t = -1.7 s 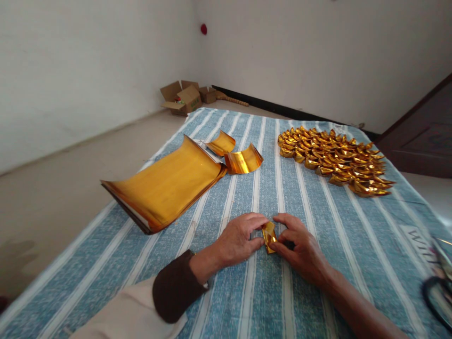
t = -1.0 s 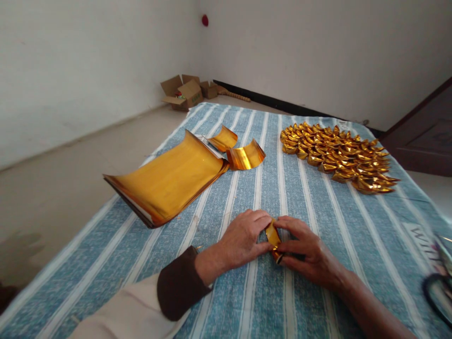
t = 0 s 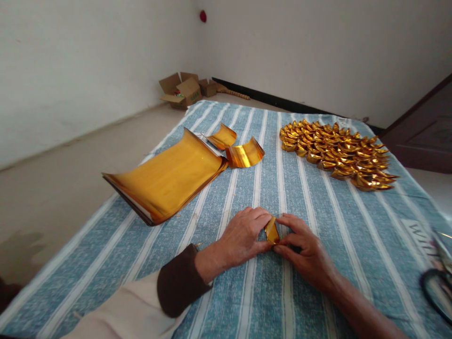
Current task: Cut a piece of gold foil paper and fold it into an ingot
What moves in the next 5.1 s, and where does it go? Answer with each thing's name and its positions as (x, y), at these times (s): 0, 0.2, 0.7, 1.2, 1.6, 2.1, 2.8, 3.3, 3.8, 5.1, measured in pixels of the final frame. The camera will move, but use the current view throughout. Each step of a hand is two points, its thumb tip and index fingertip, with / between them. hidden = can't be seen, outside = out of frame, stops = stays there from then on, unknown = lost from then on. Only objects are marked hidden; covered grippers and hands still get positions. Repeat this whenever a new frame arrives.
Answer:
left hand: (278, 244)/(274, 226) (277, 244)/(275, 226) (271, 246)/(274, 227) (273, 242)/(275, 229) (271, 234)/(275, 227) (271, 235)/(275, 226) (275, 233)/(275, 228) (275, 231)/(275, 227) (272, 231)/(274, 225) (265, 232)/(275, 229)
right hand: (277, 245)/(274, 248) (276, 243)/(274, 247) (274, 239)/(277, 247) (272, 236)/(276, 245) (272, 236)/(275, 244) (275, 235)/(276, 246) (279, 233)/(278, 247) (279, 232)/(277, 243) stops

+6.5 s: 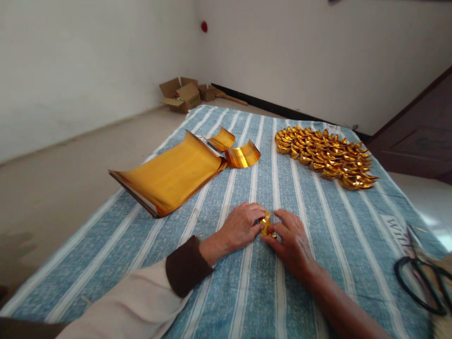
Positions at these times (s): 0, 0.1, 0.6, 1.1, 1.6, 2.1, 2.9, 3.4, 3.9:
small folded gold foil piece: (266, 225) (266, 225) (265, 224) (264, 217) (262, 215) (263, 215) (267, 214) (268, 223) (264, 227)
left hand: (266, 225)/(269, 224) (266, 225)/(268, 225) (260, 219)/(268, 224) (260, 213)/(258, 208) (262, 216)/(260, 220) (262, 218)/(260, 216) (271, 223)/(271, 223) (266, 224)/(262, 225) (258, 229)/(268, 229)
right hand: (265, 234)/(268, 232) (265, 233)/(269, 233) (263, 232)/(267, 230) (262, 230)/(266, 229) (260, 228)/(269, 214) (259, 227)/(266, 210) (268, 221)/(272, 211) (278, 227)/(268, 223) (269, 235)/(263, 236)

